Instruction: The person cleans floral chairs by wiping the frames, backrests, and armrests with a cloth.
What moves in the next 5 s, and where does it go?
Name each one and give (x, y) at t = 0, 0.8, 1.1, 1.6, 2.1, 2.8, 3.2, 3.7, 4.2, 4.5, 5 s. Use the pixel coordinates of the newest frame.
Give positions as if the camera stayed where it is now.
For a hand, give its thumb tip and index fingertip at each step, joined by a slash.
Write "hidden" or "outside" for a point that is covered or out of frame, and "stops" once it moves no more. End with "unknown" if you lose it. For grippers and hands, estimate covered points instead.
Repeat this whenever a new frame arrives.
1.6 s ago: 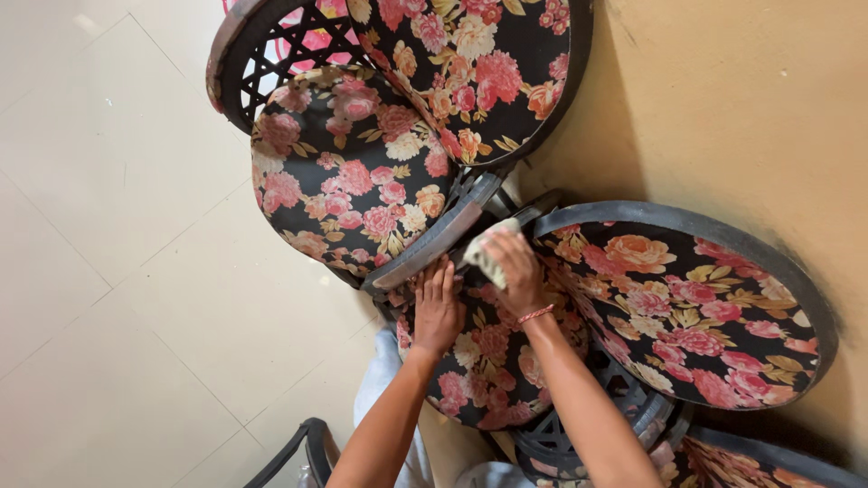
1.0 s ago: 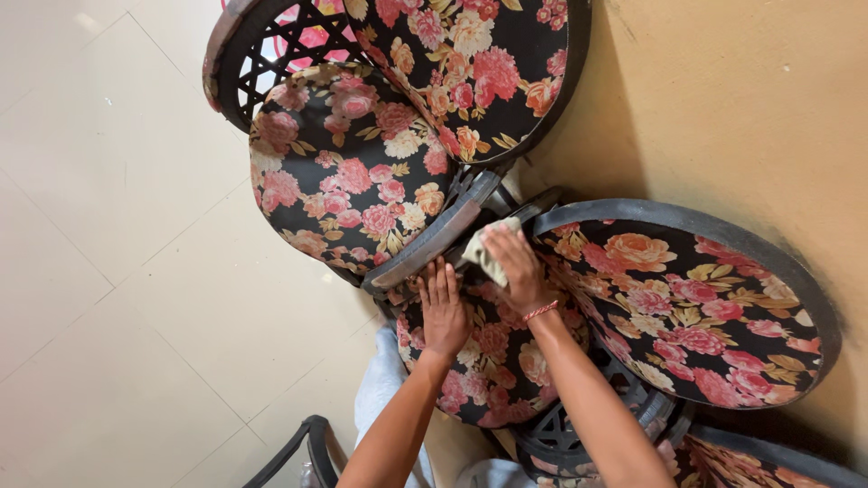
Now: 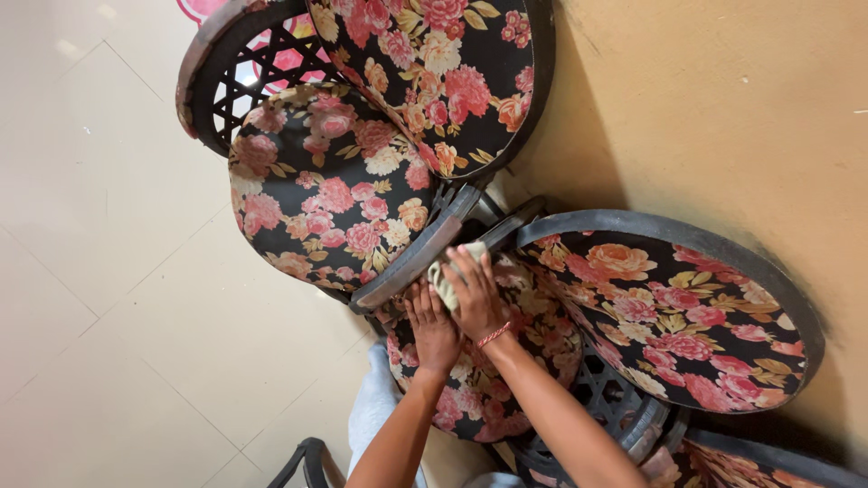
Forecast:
pale yellow cleaning cloth: (452, 274) (470, 264) (498, 283) (483, 266) (483, 261) (491, 286) (462, 271) (481, 251) (454, 288) (478, 255) (465, 275)
right hand: (455, 284)/(447, 263) (477, 269)/(467, 249) (494, 289)/(492, 270) (471, 273)/(469, 267) (469, 262)/(466, 257) (492, 290)/(508, 274) (456, 280)/(458, 253) (480, 259)/(490, 230) (453, 294)/(449, 270) (475, 263)/(482, 235) (463, 279)/(469, 252)

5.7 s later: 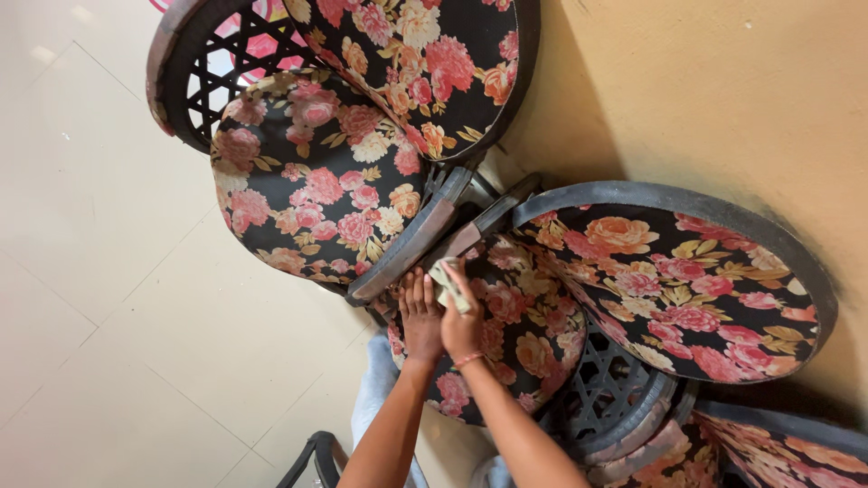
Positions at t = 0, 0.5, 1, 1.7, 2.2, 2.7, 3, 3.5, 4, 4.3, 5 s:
pale yellow cleaning cloth: (449, 283) (489, 238) (454, 294) (479, 272) (495, 265) (469, 260) (452, 290) (429, 279) (473, 232) (434, 276) (427, 291)
left hand: (446, 302)/(425, 276) (444, 304)/(424, 276) (443, 301)/(426, 274) (443, 303)/(426, 274) (443, 303)/(425, 274) (444, 300)/(425, 274) (446, 301)/(425, 277) (446, 310)/(410, 283) (440, 313)/(413, 280) (442, 315)/(411, 286) (443, 315)/(408, 287)
right hand: (452, 289)/(447, 263) (483, 243)/(480, 238) (456, 296)/(455, 275) (486, 260)/(484, 255) (506, 258)/(502, 251) (460, 261)/(450, 263) (451, 292)/(458, 274) (426, 281)/(423, 254) (472, 242)/(469, 215) (438, 285)/(421, 271) (431, 297)/(417, 280)

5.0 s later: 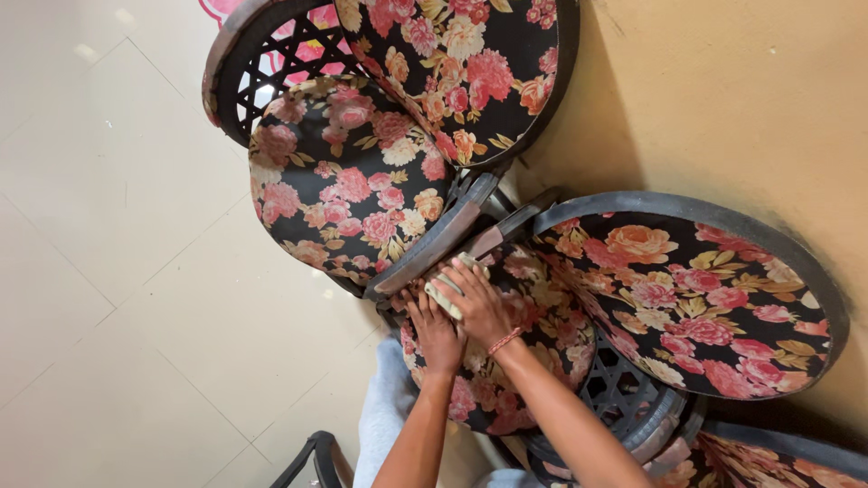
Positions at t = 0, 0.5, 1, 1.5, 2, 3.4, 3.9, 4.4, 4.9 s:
pale yellow cleaning cloth: (448, 290) (477, 259) (491, 257) (457, 278) (432, 299) (427, 294) (437, 298) (414, 332) (513, 257)
left hand: (459, 316)/(428, 285) (461, 321)/(430, 285) (460, 319)/(430, 284) (455, 321)/(425, 286) (454, 316)/(419, 290) (446, 316)/(406, 302) (436, 320)/(401, 300) (406, 330)/(396, 310) (457, 301)/(464, 262)
right hand: (450, 296)/(439, 278) (468, 268)/(461, 248) (488, 270)/(477, 249) (455, 288)/(444, 268) (429, 305)/(420, 287) (426, 300)/(416, 285) (436, 307)/(420, 288) (427, 333)/(406, 316) (529, 260)/(519, 249)

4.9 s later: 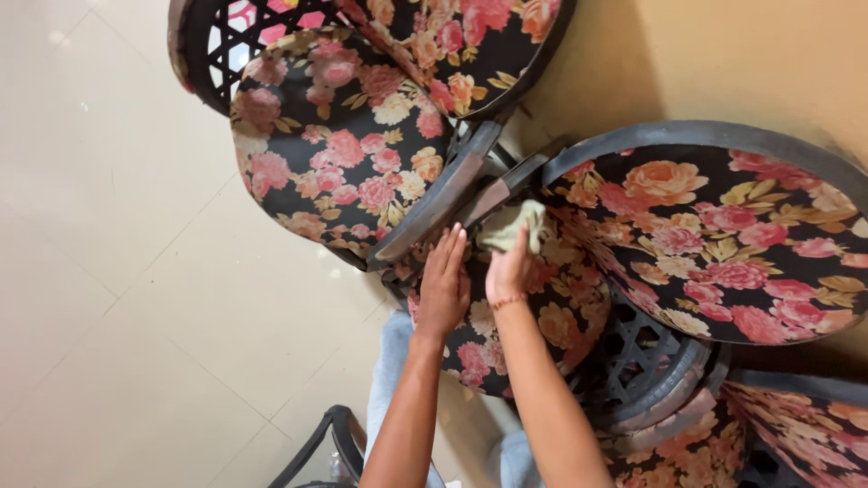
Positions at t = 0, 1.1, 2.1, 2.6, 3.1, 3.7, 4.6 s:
pale yellow cleaning cloth: (513, 226) (499, 223) (486, 243) (477, 243) (513, 224) (495, 226) (457, 253)
left hand: (456, 274)/(462, 233) (462, 273)/(461, 231) (465, 271)/(465, 232) (469, 276)/(462, 233) (450, 279)/(457, 232) (455, 277)/(456, 240) (445, 303)/(423, 263)
right hand: (529, 228)/(519, 218) (494, 220)/(508, 202) (480, 244)/(474, 231) (472, 244)/(466, 239) (503, 220)/(501, 219) (486, 229)/(485, 213) (445, 257)/(461, 247)

